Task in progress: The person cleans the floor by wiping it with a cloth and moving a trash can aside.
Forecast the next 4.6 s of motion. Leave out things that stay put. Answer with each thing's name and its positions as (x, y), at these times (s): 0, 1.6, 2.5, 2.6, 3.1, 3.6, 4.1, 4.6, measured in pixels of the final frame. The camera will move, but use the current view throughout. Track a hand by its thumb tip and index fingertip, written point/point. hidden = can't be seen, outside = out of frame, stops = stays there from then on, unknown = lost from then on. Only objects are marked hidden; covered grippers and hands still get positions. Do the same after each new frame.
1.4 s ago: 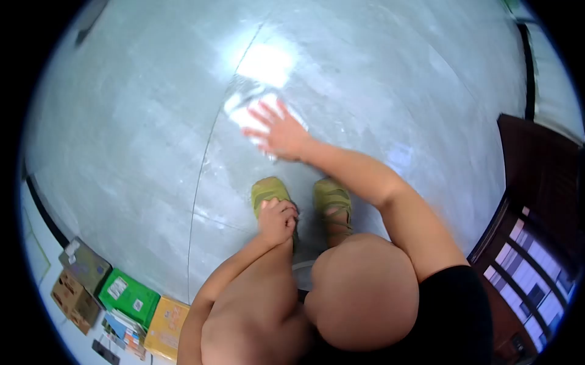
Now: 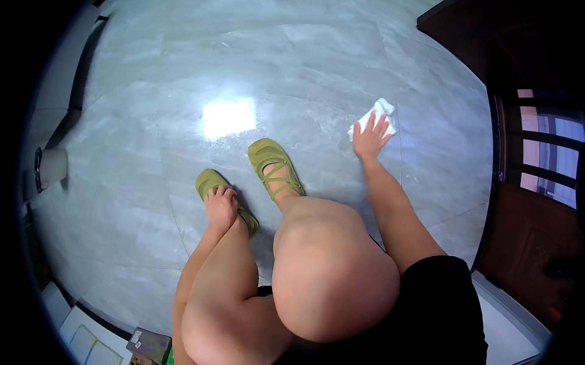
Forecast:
white cleaning cloth: (375, 121) (287, 58) (375, 53) (352, 35) (192, 143) (285, 65) (202, 107) (194, 104)
left hand: (231, 199)/(233, 195) (234, 196)/(233, 196) (232, 196)/(232, 197) (232, 197)/(232, 198) (231, 200)/(232, 197) (233, 201)/(234, 199) (234, 209)/(232, 203) (196, 234)/(194, 230)
right hand: (356, 124)/(376, 113) (281, 73)/(279, 57) (363, 49)/(368, 45) (338, 37)/(341, 31) (197, 163)/(182, 158) (271, 70)/(277, 56) (200, 122)/(192, 108) (194, 124)/(186, 105)

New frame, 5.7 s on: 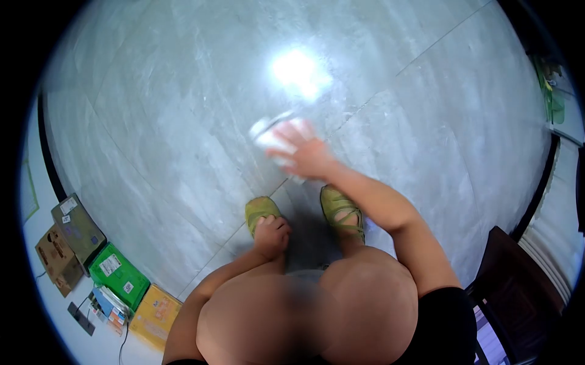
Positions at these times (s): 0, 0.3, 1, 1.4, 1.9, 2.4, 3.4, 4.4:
white cleaning cloth: (285, 140) (389, 53) (259, 114) (253, 141) (244, 138) (206, 236) (234, 127) (202, 102)
left hand: (286, 235)/(288, 234) (286, 234)/(288, 232) (283, 236)/(284, 236) (282, 247)/(284, 245) (277, 251)/(279, 251) (275, 253)/(278, 249) (240, 241)/(241, 239) (236, 246)/(233, 245)
right hand: (285, 166)/(271, 151) (375, 52)/(383, 38) (257, 134)/(241, 120) (245, 165)/(238, 141) (244, 156)/(231, 138) (222, 249)/(210, 251) (231, 142)/(222, 121) (196, 117)/(189, 103)

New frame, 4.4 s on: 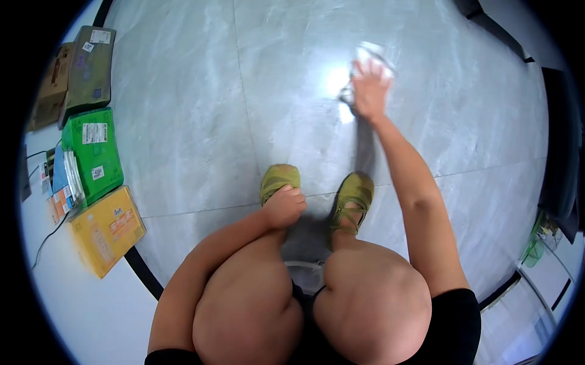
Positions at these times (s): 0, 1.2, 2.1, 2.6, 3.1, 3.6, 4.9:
white cleaning cloth: (368, 77) (420, 133) (432, 78) (440, 81) (467, 80) (288, 77) (260, 51)
left hand: (297, 213)/(298, 211) (295, 215)/(296, 213) (305, 178)/(306, 177) (308, 178)/(309, 176) (307, 178)/(308, 174) (307, 181)/(306, 175) (299, 181)/(299, 179)
right hand: (352, 80)/(355, 64) (399, 137)/(414, 122) (416, 78)/(424, 67) (425, 86)/(435, 73) (459, 72)/(463, 67) (289, 100)/(273, 88) (255, 71)/(246, 54)

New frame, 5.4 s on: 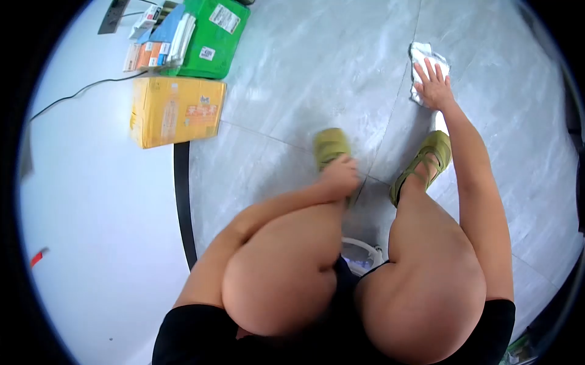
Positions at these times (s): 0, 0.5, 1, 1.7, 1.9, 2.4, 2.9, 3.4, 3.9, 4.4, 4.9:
white cleaning cloth: (429, 72) (338, 149) (366, 86) (289, 94) (268, 110) (244, 125) (280, 19) (267, 44) (271, 82) (319, 76) (398, 46)
left hand: (349, 184)/(347, 184) (302, 164)/(303, 162) (305, 169)/(307, 168) (305, 167)/(307, 167) (307, 167)/(309, 167) (306, 167)/(307, 165) (307, 164)/(307, 162) (306, 166)/(308, 162) (307, 163)/(308, 161) (300, 163)/(301, 163) (303, 163)/(306, 163)
right hand: (418, 84)/(416, 64) (353, 170)/(331, 164) (361, 105)/(352, 83) (291, 114)/(278, 102) (278, 124)/(262, 121) (251, 136)/(239, 136) (272, 30)/(270, 18) (261, 54)/(255, 44) (277, 98)/(261, 92) (317, 101)/(306, 85) (392, 58)/(387, 41)

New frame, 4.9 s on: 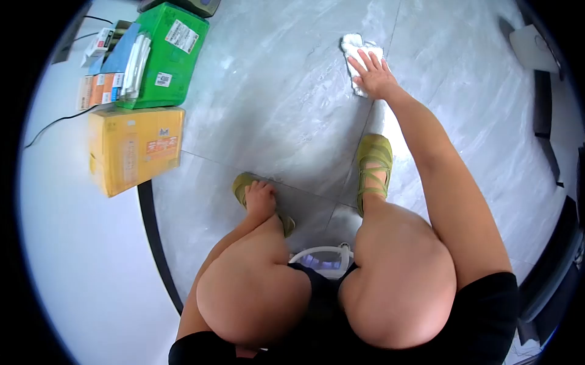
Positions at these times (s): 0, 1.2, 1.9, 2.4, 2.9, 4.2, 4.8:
white cleaning cloth: (363, 62) (277, 65) (273, 21) outside (216, 76) outside outside
left hand: (269, 193)/(272, 194) (269, 122)/(269, 125) (268, 126)/(267, 124) stops
right hand: (356, 76)/(351, 58) (283, 88)/(263, 77) (269, 37)/(260, 26) (270, 1)/outside (221, 86)/(209, 90) outside (305, 15)/(298, 1)

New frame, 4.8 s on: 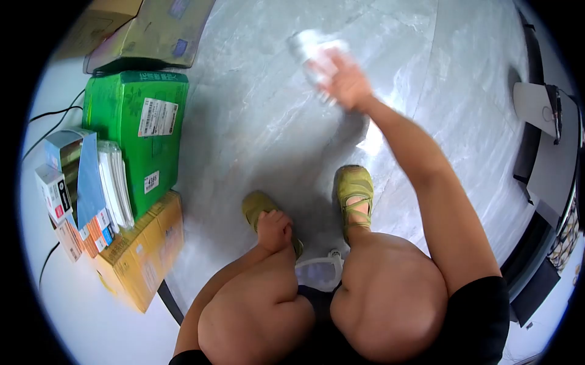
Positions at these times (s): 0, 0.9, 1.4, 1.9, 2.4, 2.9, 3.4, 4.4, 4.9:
white cleaning cloth: (322, 61) (411, 92) (391, 140) (406, 111) (409, 96) (419, 45) (332, 68) outside (236, 3)
left hand: (286, 225)/(289, 226) (287, 223)/(290, 225) (291, 225)/(293, 225) (319, 140)/(322, 139) (313, 135)/(315, 134) (312, 120)/(313, 122) (312, 120)/(313, 119) (307, 124)/(308, 120) (304, 127)/(309, 119)
right hand: (319, 84)/(309, 62) (398, 103)/(399, 82) (391, 164)/(382, 146) (395, 128)/(395, 105) (402, 118)/(400, 93) (408, 59)/(408, 39) (343, 93)/(316, 80) outside (237, 19)/(217, 20)

